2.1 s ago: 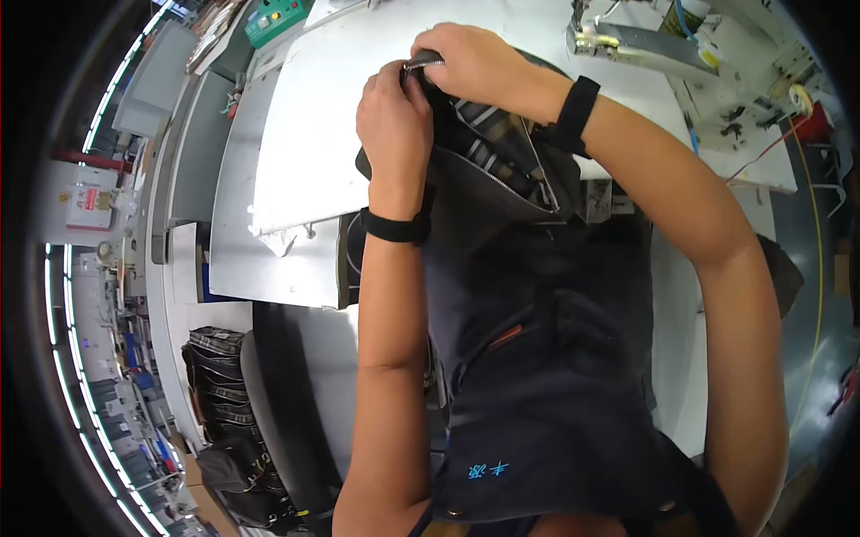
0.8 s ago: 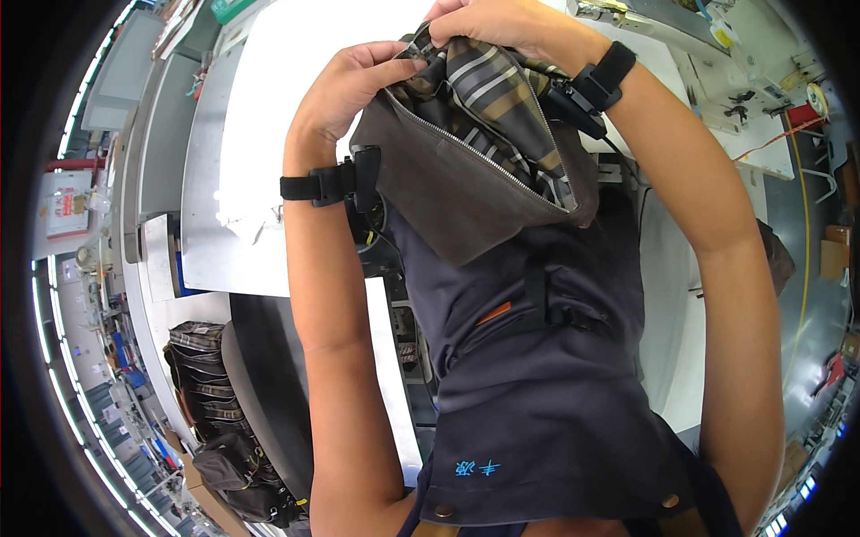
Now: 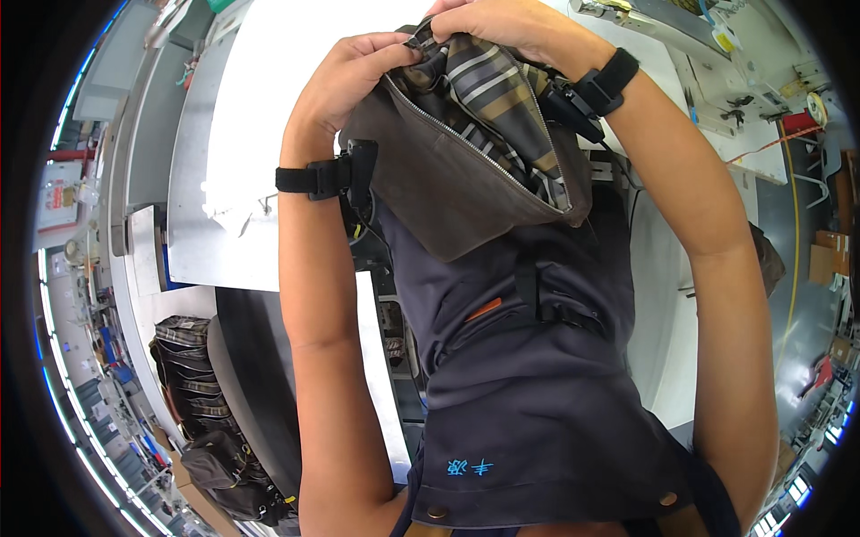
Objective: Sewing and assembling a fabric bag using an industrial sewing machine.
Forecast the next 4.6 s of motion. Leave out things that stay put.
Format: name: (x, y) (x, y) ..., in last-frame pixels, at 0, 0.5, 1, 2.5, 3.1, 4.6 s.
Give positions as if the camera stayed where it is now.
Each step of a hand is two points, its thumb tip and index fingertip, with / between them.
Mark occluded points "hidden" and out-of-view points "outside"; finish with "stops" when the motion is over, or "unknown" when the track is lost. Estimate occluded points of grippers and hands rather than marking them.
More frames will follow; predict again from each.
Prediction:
dark gray zippered bag with plaid lining: (466, 145) (391, 69) (370, 14) stops
left hand: (412, 54)/(422, 51) outside (354, 1)/outside outside outside unknown
right hand: (436, 31)/(427, 37) outside (597, 83)/(592, 78) (609, 93)/(602, 98) stops

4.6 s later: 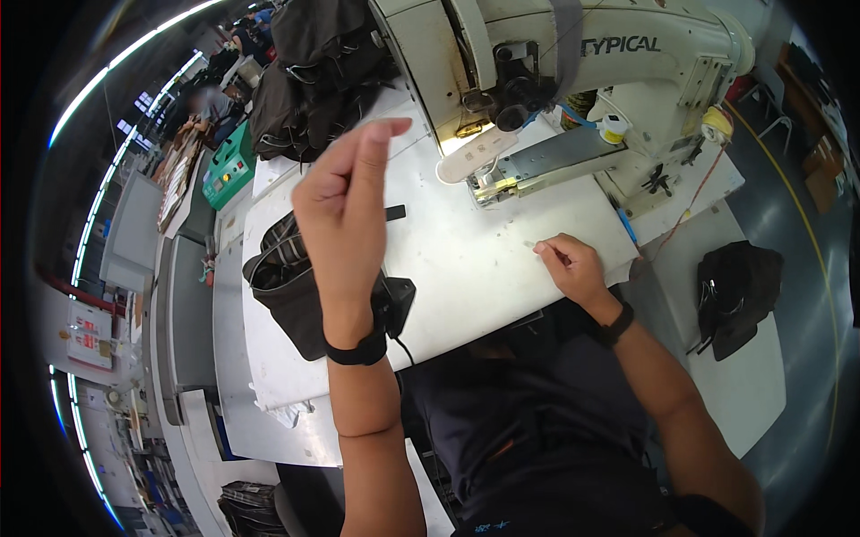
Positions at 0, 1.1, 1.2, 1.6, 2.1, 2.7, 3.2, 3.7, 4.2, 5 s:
blue thread snips: (626, 224) (626, 224) (626, 224) (626, 224) (626, 224) (626, 224) (626, 224) (626, 224) (626, 224) (615, 283)
thin dark sewing thread: (419, 138) hidden hidden hidden hidden hidden (490, 249) (513, 259) (454, 203) hidden
left hand: (385, 132)/(409, 142) (449, 190)/(447, 214) (437, 182)/(428, 213) (452, 169)/(440, 222) (459, 149)/(459, 207) (438, 159)/(415, 209) (542, 368)/(518, 410) (453, 337)/(451, 338) (510, 336)/(524, 318) (519, 311)/(523, 304)
right hand: (543, 248)/(541, 250) (539, 249)/(541, 252) (539, 249)/(541, 252) (536, 249)/(542, 254) (537, 249)/(544, 256) (539, 249)/(542, 252) (521, 273)/(500, 276) (550, 329)/(538, 317) (592, 345)/(586, 333) (615, 282)/(606, 274)

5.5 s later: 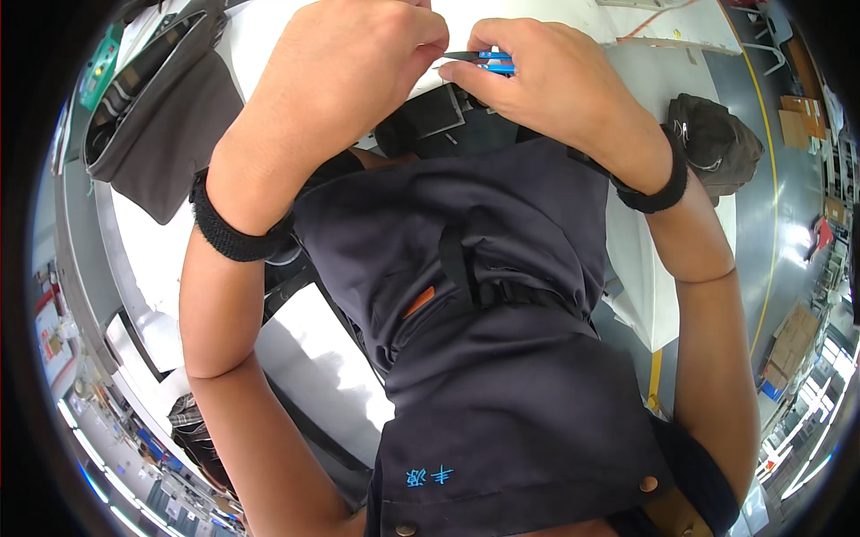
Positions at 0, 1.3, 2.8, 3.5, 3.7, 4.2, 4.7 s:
blue thread snips: (489, 60) outside stops
left hand: (432, 52)/(432, 53) outside outside stops
right hand: (458, 70)/(494, 67) outside (426, 16)/(425, 22) stops

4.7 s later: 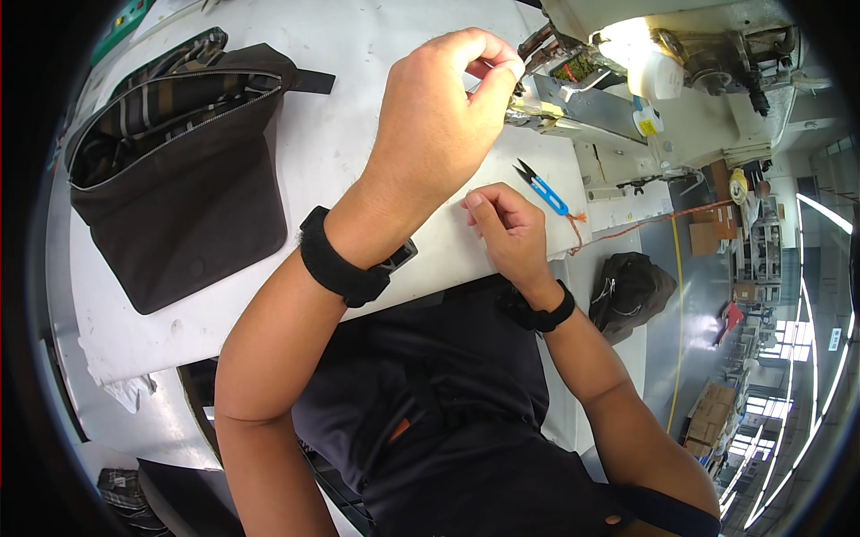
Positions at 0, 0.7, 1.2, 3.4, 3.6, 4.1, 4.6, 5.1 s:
thin dark sewing thread: (523, 70) (524, 68) (525, 70) (481, 177) (482, 176) (483, 171) (491, 172) (490, 162)
right hand: (470, 201)/(463, 204) (471, 200)/(463, 205) (470, 201)/(463, 204) (440, 234)/(432, 236) (439, 223)/(427, 226) (439, 231)/(428, 234) (446, 226)/(433, 229) (449, 225)/(434, 225)

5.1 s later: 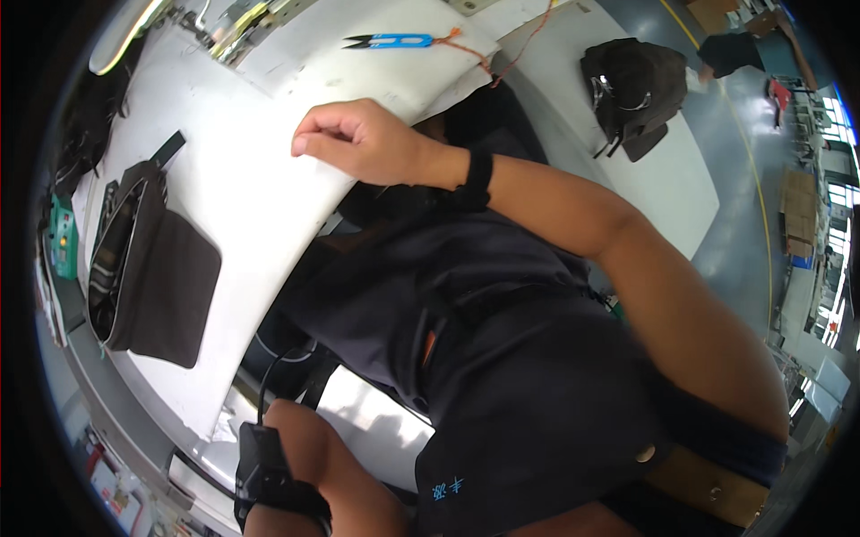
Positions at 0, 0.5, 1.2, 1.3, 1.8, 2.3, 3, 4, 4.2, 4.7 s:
right hand: (298, 150)/(298, 156) (301, 145)/(300, 152) (328, 212)/(326, 212) (326, 222)/(329, 214) (227, 164)/(235, 173) (247, 194)/(255, 182) (301, 128)/(292, 172) (318, 226)/(313, 226) (325, 240)/(325, 237) (344, 248)/(338, 246)

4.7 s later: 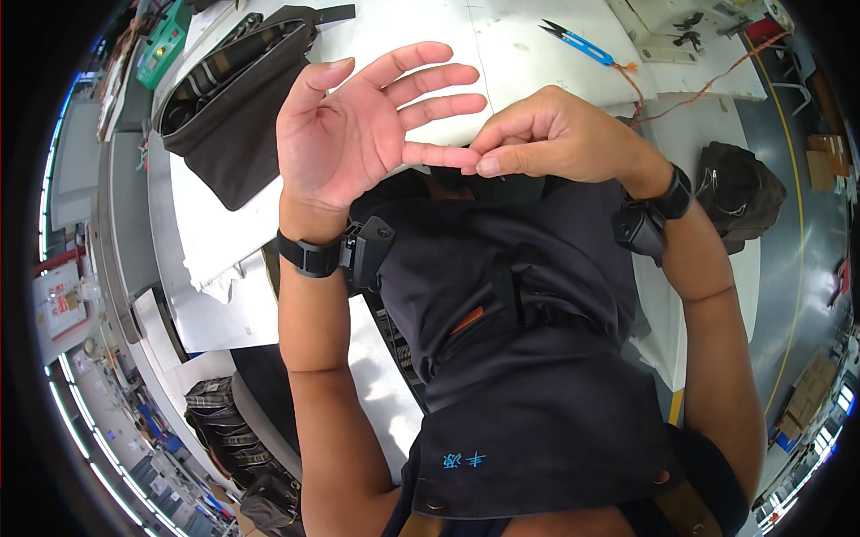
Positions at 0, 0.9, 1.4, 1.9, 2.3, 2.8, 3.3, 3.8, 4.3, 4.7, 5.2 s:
left hand: (328, 56)/(449, 50) (355, 67)/(465, 69) (366, 70)/(467, 64) (383, 72)/(486, 78) (382, 76)/(479, 84) (379, 76)/(476, 72) (373, 79)/(476, 75) (368, 80)/(468, 74) (400, 81)/(491, 80) (361, 72)/(460, 66) (390, 80)/(489, 86)
right hand: (484, 171)/(471, 170) (495, 180)/(486, 179) (494, 175)/(485, 174) (502, 184)/(495, 185) (500, 184)/(495, 185) (498, 167)/(490, 172) (506, 172)/(498, 174) (501, 175)/(491, 176) (503, 164)/(491, 168) (504, 163)/(488, 166) (503, 173)/(495, 183)

